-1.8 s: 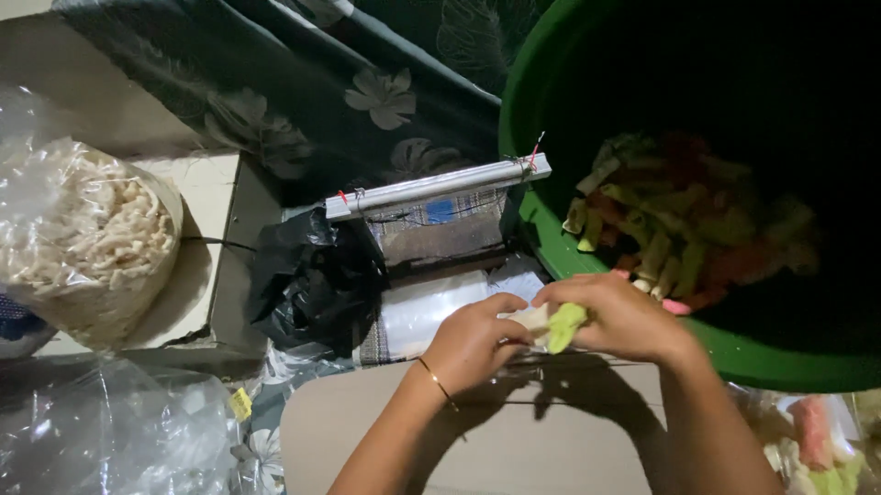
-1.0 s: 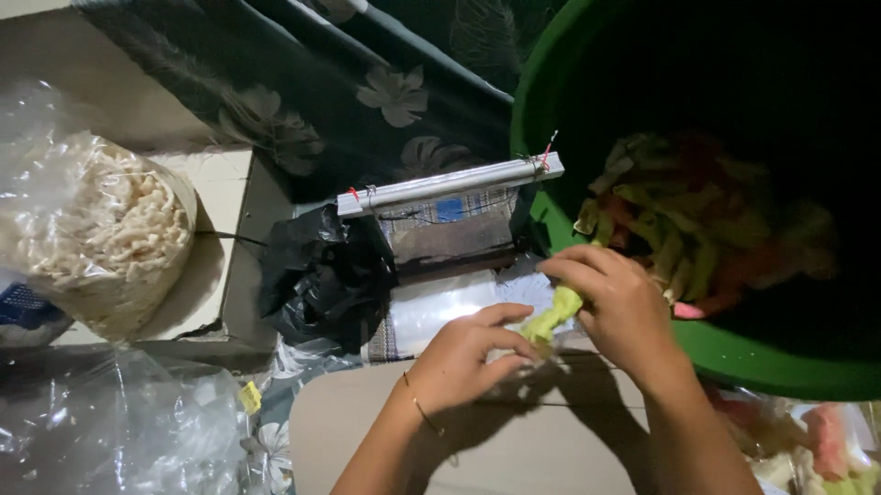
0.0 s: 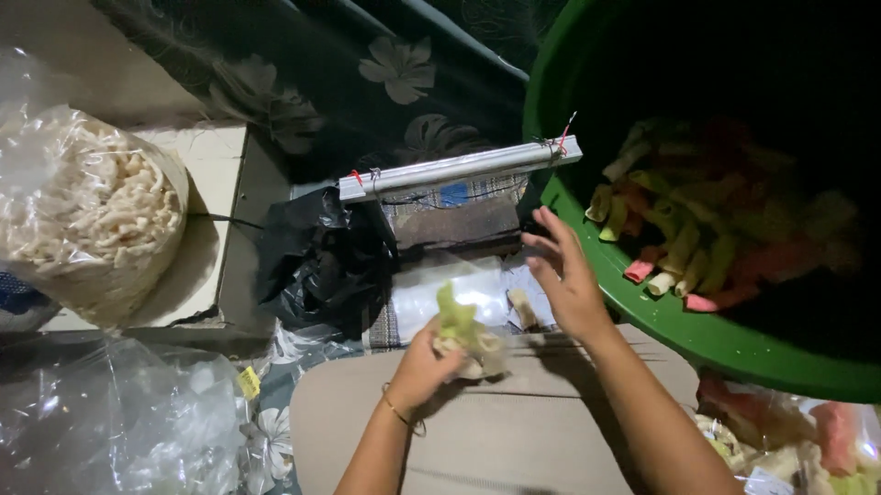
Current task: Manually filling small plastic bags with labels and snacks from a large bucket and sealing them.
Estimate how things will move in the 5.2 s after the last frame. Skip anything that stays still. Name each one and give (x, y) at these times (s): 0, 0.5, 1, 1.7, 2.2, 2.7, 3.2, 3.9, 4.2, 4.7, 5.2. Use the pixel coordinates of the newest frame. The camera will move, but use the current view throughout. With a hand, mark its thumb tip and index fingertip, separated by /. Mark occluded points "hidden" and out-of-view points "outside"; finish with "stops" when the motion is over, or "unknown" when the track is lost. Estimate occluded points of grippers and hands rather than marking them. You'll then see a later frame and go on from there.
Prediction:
small clear plastic bag of snacks: (471, 344) (437, 326) (451, 335) (483, 357) (506, 358) (511, 368) (494, 366) (494, 362) (493, 367) (505, 370) (498, 372)
bunch of green tube snacks: (456, 316) (422, 306) (436, 312) (474, 342) (499, 350) (495, 343) (492, 337) (494, 335) (493, 340) (496, 353) (500, 368)
cream tube snack: (522, 309) (538, 281) (576, 268) (641, 247) (641, 247) (641, 247) hidden hidden hidden hidden hidden
white printed paper label: hidden hidden (532, 295) (550, 260) (540, 335) (505, 359) (485, 357) (491, 355) (491, 360) (509, 359) (499, 349)
left hand: (471, 353)/(467, 315) (439, 343)/(431, 306) (447, 348)/(448, 307) (490, 390)/(478, 316) (502, 398)/(483, 315) (496, 393)/(493, 339) (490, 391)/(487, 339) (491, 389)/(491, 342) (492, 391)/(489, 346) (498, 396)/(500, 350) (497, 389)/(497, 342)
right hand: (531, 263)/(538, 216) (547, 284)/(548, 272) (543, 318)/(504, 290) (567, 273)/(555, 258) (555, 338)/(543, 331) (535, 350)/(533, 337) (578, 232)/(586, 212) (527, 342)/(509, 327) (531, 356)/(508, 340) (534, 360)/(512, 337) (520, 366)/(510, 337)

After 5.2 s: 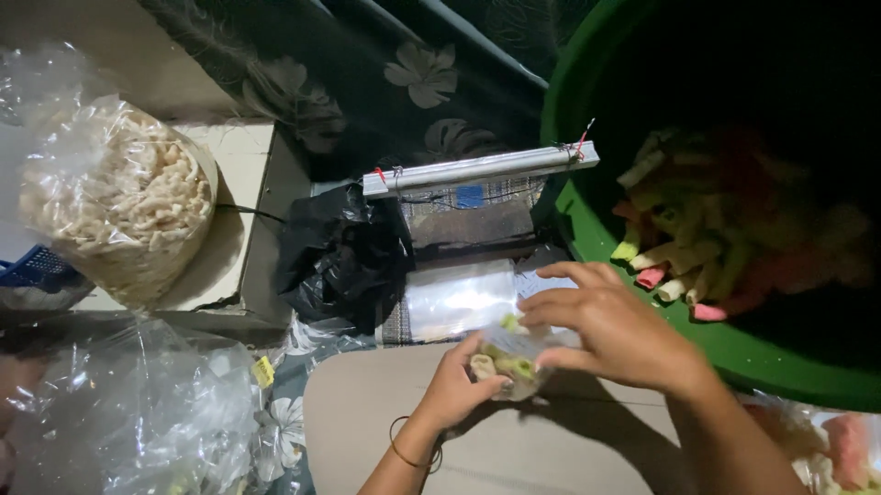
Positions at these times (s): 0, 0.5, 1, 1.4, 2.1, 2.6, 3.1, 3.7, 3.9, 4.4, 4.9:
small clear plastic bag of snacks: (511, 363) (507, 350) (498, 367) (506, 355) (514, 374) (512, 321) (480, 288) (469, 247) (468, 244) (466, 241) (472, 304)
bunch of green tube snacks: (512, 360) (503, 352) (492, 367) (484, 351) (502, 372) (492, 316) (482, 294) (465, 253) (464, 249) (463, 247) (473, 297)
cream tube snack: hidden (509, 321) (507, 336) (505, 349) (528, 368) (516, 327) (485, 269) (469, 224) (470, 222) (470, 220) hidden
white printed paper label: (512, 342) (503, 357) (482, 370) (496, 374) (518, 380) (499, 318) (486, 276) (469, 227) (468, 222) (467, 220) hidden
left hand: (509, 381)/(510, 336) (514, 383)/(479, 306) (472, 344)/(494, 334) (467, 341)/(469, 334) (474, 346)/(493, 330) (476, 327)/(490, 310) (440, 249)/(441, 248) (421, 208)/(422, 208) (421, 202)/(422, 204) (420, 202)/(421, 204) (453, 277)/(457, 290)
right hand: (534, 355)/(524, 329) (555, 325)/(540, 313) (517, 357)/(507, 357) (549, 344)/(545, 336) (591, 337)/(567, 338) (557, 318)/(546, 316) (524, 243)/(519, 246) (498, 194)/(499, 198) (498, 190)/(499, 194) (499, 190)/(500, 195) (490, 303)/(489, 301)

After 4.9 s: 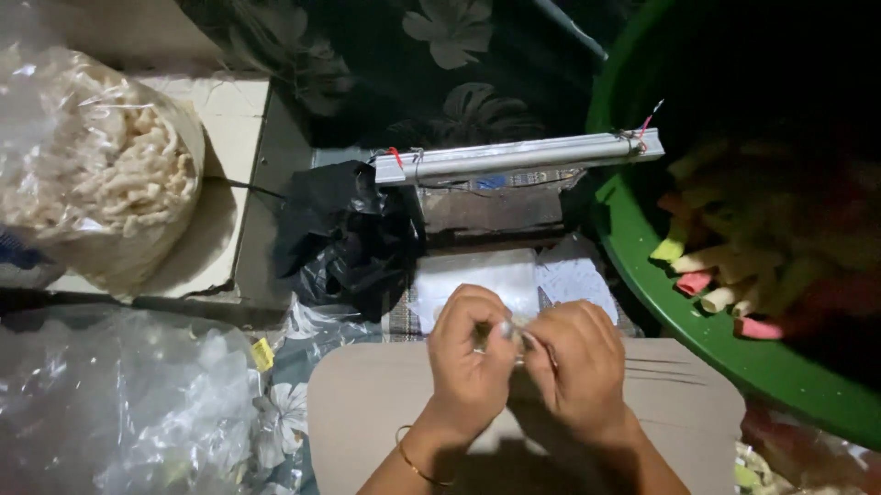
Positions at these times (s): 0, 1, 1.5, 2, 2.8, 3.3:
small clear plastic bag of snacks: (515, 344) outside hidden hidden hidden hidden
bunch of green tube snacks: (506, 315) outside hidden hidden hidden hidden
small empty clear plastic bag: (476, 282) (476, 282) (476, 282) (478, 293) (554, 426) (587, 424)
left hand: (497, 316)/(498, 328) outside (501, 307)/(500, 286) (485, 309)/(480, 314) (550, 366)/(552, 377) (573, 393)/(572, 386)
right hand: (535, 340)/(531, 333) outside/(570, 463) (807, 433)/(836, 418) (593, 319)/(582, 314) (588, 394)/(585, 367) (612, 394)/(606, 390)

